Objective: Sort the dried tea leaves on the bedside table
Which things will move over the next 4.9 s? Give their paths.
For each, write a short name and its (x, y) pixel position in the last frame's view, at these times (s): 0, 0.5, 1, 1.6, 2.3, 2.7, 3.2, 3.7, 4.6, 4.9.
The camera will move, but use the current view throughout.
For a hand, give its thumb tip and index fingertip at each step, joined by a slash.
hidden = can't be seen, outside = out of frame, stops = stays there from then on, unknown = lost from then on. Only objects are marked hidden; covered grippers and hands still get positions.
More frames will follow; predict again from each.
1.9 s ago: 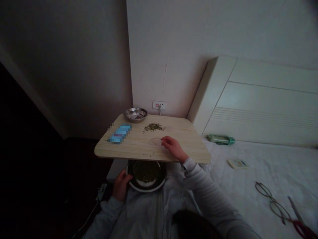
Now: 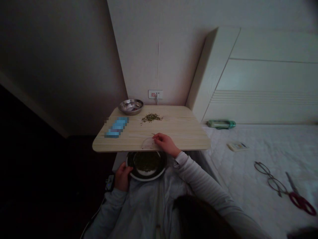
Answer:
clear plastic semicircular scraper: (149, 143) (153, 139) (159, 137) (158, 139) (158, 142) (158, 142) (158, 142) (158, 130) (154, 134) (155, 134)
right hand: (156, 140)/(153, 139) (161, 137)/(158, 136) (167, 136)/(164, 135) (166, 137)/(164, 136) (166, 139)/(163, 138) (166, 139)/(163, 139) (166, 139)/(164, 138) (165, 130)/(164, 128) (161, 133)/(160, 132) (162, 133)/(160, 132)

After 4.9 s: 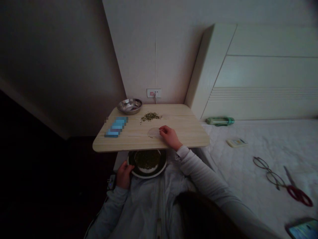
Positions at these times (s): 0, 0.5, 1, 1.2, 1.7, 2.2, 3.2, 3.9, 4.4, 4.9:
clear plastic semicircular scraper: (154, 133) (148, 142) (161, 138) (163, 134) (166, 121) (170, 126) (155, 133) (155, 133) stops
right hand: (161, 132)/(160, 131) (156, 142)/(154, 140) (167, 139)/(167, 137) (169, 134)/(169, 132) (172, 121)/(171, 120) (176, 126)/(175, 126) (163, 130)/(161, 130) stops

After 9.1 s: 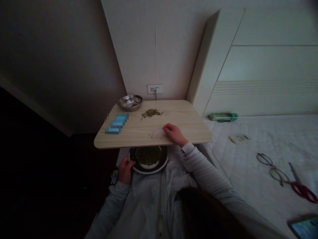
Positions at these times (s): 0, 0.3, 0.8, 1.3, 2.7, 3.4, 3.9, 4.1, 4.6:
clear plastic semicircular scraper: (158, 133) (158, 133) (158, 134) (157, 134) (156, 132) (154, 134) (148, 137) (148, 137) (146, 140)
right hand: (165, 129)/(164, 130) (165, 129)/(164, 130) (165, 130)/(163, 131) (165, 130)/(163, 131) (164, 129)/(162, 130) (162, 131)/(161, 132) (156, 133)/(154, 133) (156, 133)/(154, 134) (154, 135)/(153, 135)

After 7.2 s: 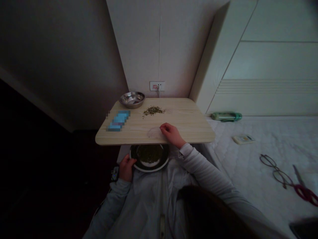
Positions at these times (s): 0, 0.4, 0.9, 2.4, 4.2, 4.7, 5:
clear plastic semicircular scraper: (154, 133) (153, 133) (153, 134) (148, 130) (172, 119) stops
right hand: (162, 129)/(160, 129) (162, 130)/(160, 130) (161, 131)/(159, 132) (155, 130)/(156, 130) (181, 119)/(179, 119) stops

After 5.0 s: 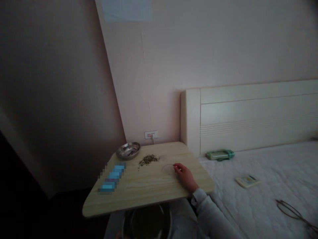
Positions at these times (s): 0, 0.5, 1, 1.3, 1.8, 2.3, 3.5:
clear plastic semicircular scraper: (168, 169) (168, 164) (166, 158) (158, 160) (136, 165) (135, 174) (169, 168)
right hand: (175, 167)/(173, 166) (174, 162)/(173, 160) (172, 157)/(171, 156) (163, 160)/(162, 159) (143, 164)/(142, 164) (142, 168)/(141, 169) (175, 167)/(175, 167)

